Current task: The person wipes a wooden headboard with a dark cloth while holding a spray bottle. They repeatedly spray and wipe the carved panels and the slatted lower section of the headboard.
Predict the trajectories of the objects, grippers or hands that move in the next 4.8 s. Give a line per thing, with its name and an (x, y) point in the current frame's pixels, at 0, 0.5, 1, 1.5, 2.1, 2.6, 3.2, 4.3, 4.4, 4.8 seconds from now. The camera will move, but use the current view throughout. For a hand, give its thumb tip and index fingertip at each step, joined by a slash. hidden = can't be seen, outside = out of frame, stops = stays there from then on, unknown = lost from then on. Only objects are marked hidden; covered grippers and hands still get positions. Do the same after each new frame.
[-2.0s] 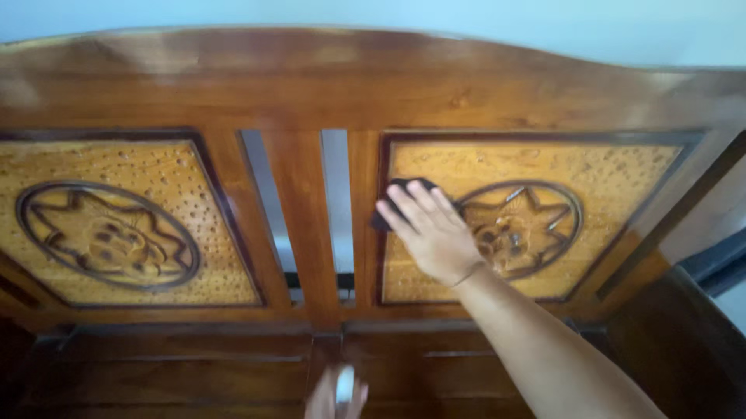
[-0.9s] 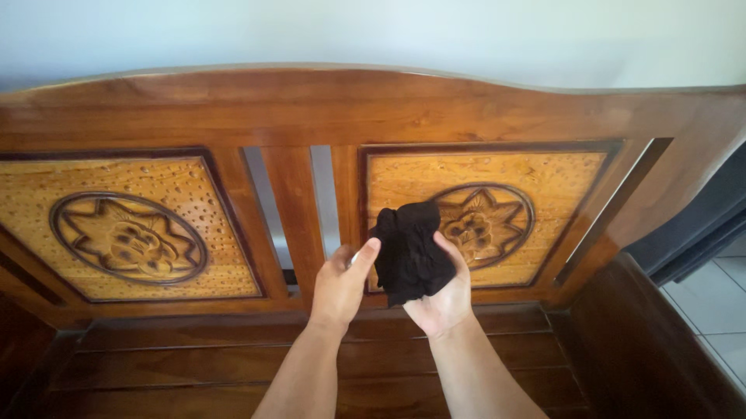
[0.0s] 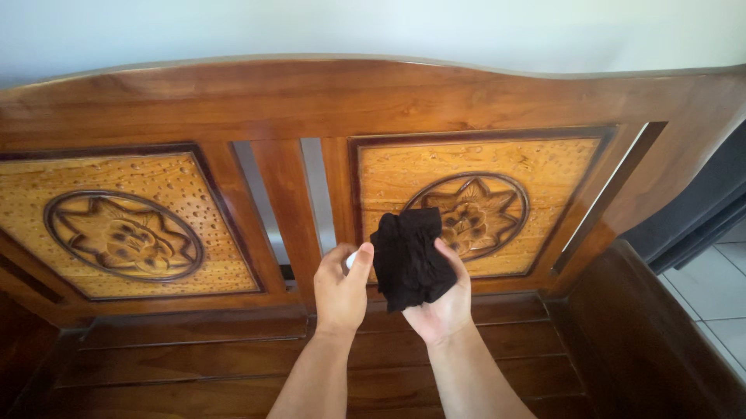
black cloth: (411, 258) (413, 258) (482, 145) (437, 192) (377, 160) (402, 94) (445, 113) (347, 133) (355, 158) (463, 78)
small clear spray bottle with white nozzle: (352, 261) (356, 259) (344, 252) (285, 207) (261, 134) (261, 136) (267, 140) stops
left hand: (368, 246)/(362, 261) (373, 244)/(369, 260) (363, 252)/(355, 244) (308, 206)/(283, 187) (277, 134)/(269, 126) (272, 139)/(266, 128) (280, 142)/(260, 134) (284, 150)/(263, 139) stops
right hand: (439, 239)/(402, 221) (441, 239)/(406, 219) (503, 135)/(504, 113) (420, 218)/(430, 191) (364, 189)/(355, 155) (389, 122)/(404, 77) (435, 125)/(456, 83) (331, 155)/(334, 118) (349, 174)/(346, 142) (454, 90)/(489, 49)

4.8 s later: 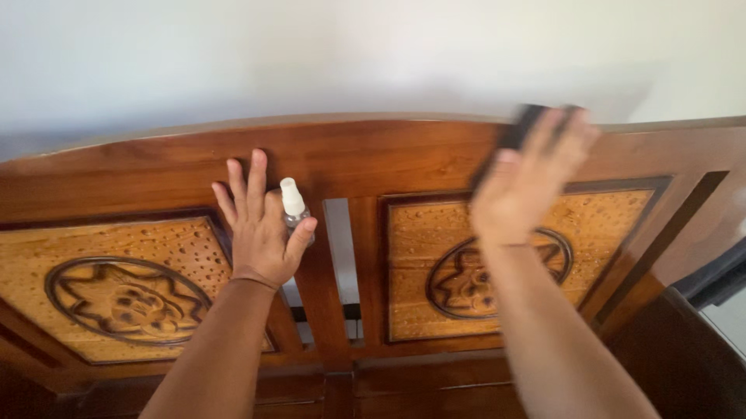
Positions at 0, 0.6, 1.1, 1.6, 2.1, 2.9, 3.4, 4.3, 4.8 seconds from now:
black cloth: (519, 142) (566, 187) (410, 259) (482, 209) (453, 278) (508, 280) (480, 254) (439, 266) (534, 234)
right hand: (507, 154)/(552, 112) (551, 192)/(593, 156) (400, 283)/(394, 255) (464, 211)/(506, 172) (450, 281)/(429, 266) (496, 281)/(500, 257) (462, 260)/(470, 240) (421, 280)/(425, 259) (522, 240)/(556, 214)

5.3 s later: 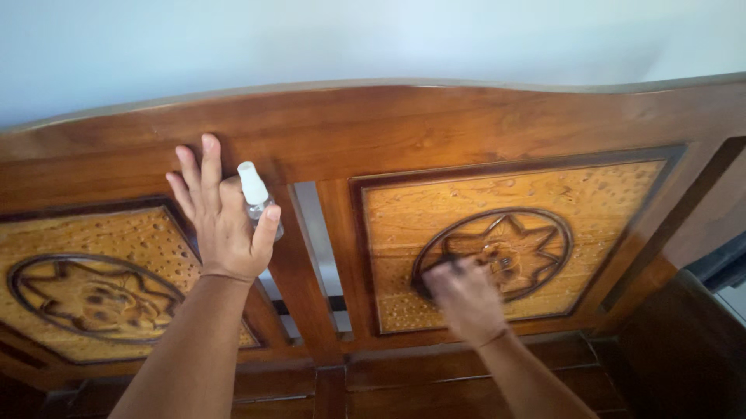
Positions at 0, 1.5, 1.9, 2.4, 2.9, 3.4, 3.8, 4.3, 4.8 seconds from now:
black cloth: (441, 272) (390, 234) (467, 231) (363, 259) (530, 210) (424, 289) (523, 186) (497, 252) (526, 206)
right hand: (440, 282)/(428, 274) (378, 264)/(381, 232) (463, 236)/(477, 207) (369, 281)/(352, 262) (510, 218)/(542, 192) (433, 304)/(414, 292) (504, 205)/(540, 174) (490, 260)/(486, 231) (510, 222)/(542, 194)

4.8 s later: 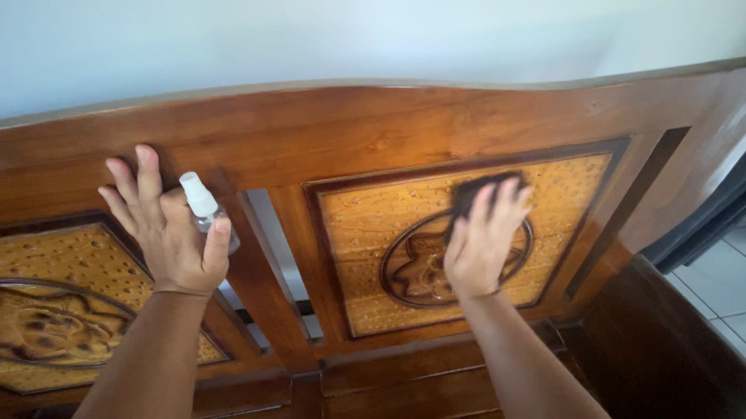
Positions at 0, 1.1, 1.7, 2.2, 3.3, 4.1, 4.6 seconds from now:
black cloth: (480, 200) (457, 220) (363, 158) (519, 153) (426, 348) (418, 362) (421, 365)
small clear spray bottle with white nozzle: (207, 211) (214, 213) (208, 212) (216, 213) (328, 335) (351, 358) (348, 359)
left hand: (219, 216)/(198, 194) (227, 217)/(205, 194) (223, 215)/(199, 192) (229, 217)/(206, 193) (340, 345)/(333, 324) (369, 340)/(369, 354) (368, 342)/(361, 353)
right hand: (466, 217)/(493, 188) (450, 229)/(446, 221) (358, 183)/(363, 154) (508, 151)/(545, 125) (458, 324)/(414, 305) (448, 337)/(408, 316) (455, 339)/(408, 315)

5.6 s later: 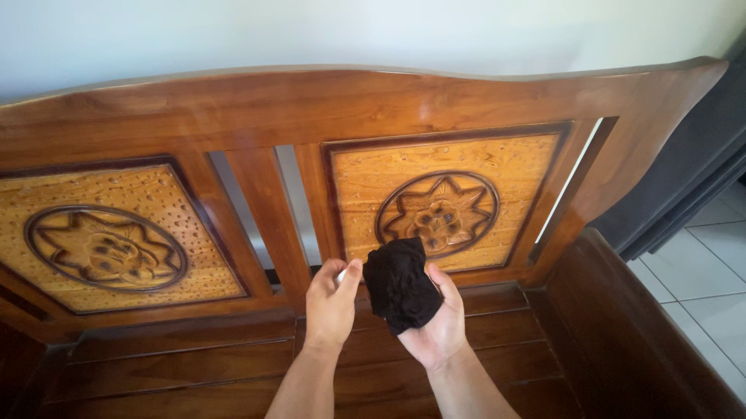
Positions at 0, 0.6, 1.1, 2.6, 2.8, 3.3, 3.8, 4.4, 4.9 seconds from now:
black cloth: (402, 285) (400, 280) (458, 119) (432, 114) (379, 183) (462, 128) (442, 202) (368, 188) (451, 135)
small clear spray bottle with white nozzle: (342, 277) (338, 277) (316, 366) (278, 125) (280, 127) (280, 127) (283, 127) (284, 121) (280, 130)
left hand: (357, 262)/(354, 278) (354, 265)/(349, 275) (331, 356)/(322, 347) (293, 121)/(267, 91) (294, 125)/(265, 88) (292, 122)/(270, 108) (295, 122)/(275, 106) (293, 117)/(273, 106) (290, 125)/(269, 115)
right hand: (432, 265)/(396, 254) (432, 260)/(393, 247) (449, 127)/(473, 98) (422, 137)/(443, 104) (377, 199)/(374, 176) (450, 142)/(471, 111) (442, 209)/(441, 194) (371, 198)/(362, 181) (435, 155)/(451, 123)

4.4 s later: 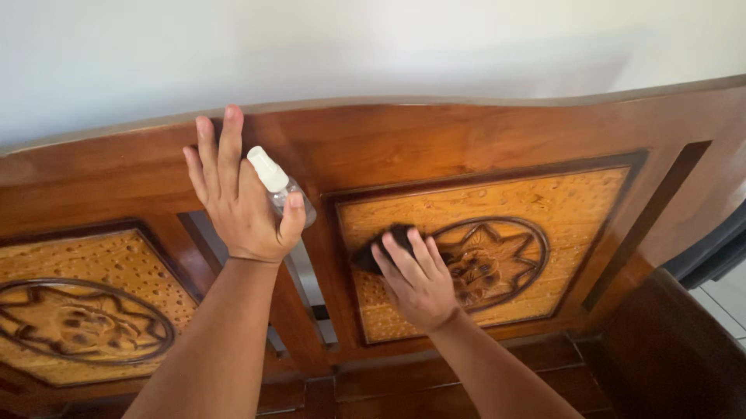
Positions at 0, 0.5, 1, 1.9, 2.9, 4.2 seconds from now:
black cloth: (387, 248) (489, 186) (418, 306) (472, 241) (535, 192) (385, 294)
right hand: (391, 259)/(380, 241) (468, 208)/(489, 173) (421, 315)/(399, 303) (466, 243)/(467, 231) (520, 200)/(551, 169) (396, 311)/(368, 294)

